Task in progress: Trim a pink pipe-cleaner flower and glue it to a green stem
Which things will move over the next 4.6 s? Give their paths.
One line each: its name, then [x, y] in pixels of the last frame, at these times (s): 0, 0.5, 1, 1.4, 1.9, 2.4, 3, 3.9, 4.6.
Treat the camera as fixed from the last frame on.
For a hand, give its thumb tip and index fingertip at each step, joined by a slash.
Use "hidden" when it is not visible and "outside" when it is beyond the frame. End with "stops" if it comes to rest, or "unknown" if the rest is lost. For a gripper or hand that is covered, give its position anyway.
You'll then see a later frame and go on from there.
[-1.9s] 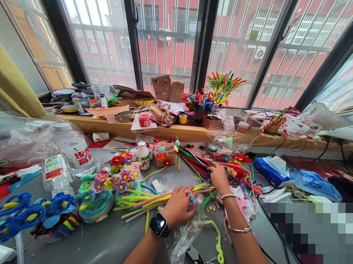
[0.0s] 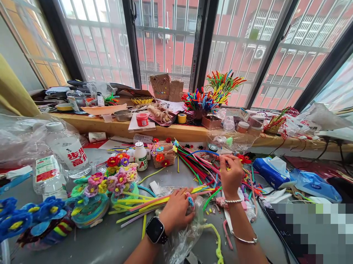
blue pipe cleaner: [205, 153] [226, 177] [172, 180] [169, 172] [171, 173] [172, 174] [170, 177] [169, 174] [158, 176]
blue pipe cleaner: hidden hidden hidden hidden hidden hidden [204, 152] [165, 174] [158, 188]
small pink pipe-cleaner flower: [190, 200] [179, 186] [163, 178] [161, 177] [162, 177] [162, 177] [161, 178] [155, 177] hidden
clear plastic bag: [184, 235] [184, 235] [184, 235] [184, 235] [184, 235] [184, 235] [184, 235] [172, 242] [190, 191]
left hand: [195, 215]/[199, 195] [191, 189]/[195, 180] [175, 177]/[178, 177] [172, 175]/[176, 175] [172, 175]/[177, 176] [172, 175]/[178, 178] [171, 175]/[175, 179] [170, 177]/[169, 179] [161, 186]/[165, 185]
right hand: [222, 157]/[220, 158] [230, 180]/[235, 194] [212, 169]/[212, 172] [208, 169]/[208, 167] [204, 166]/[204, 164] [201, 163]/[202, 161] [215, 154]/[215, 155] [187, 222]/[183, 199] [203, 176]/[197, 175]

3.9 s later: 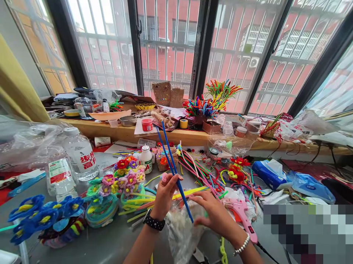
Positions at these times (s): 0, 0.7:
blue pipe cleaner: [176, 175] [168, 175]
blue pipe cleaner: [173, 175] [168, 186]
clear plastic bag: [184, 231] [198, 188]
left hand: [178, 177]/[177, 179] [172, 183]/[174, 184]
right hand: [194, 220]/[189, 199] [206, 177]/[201, 176]

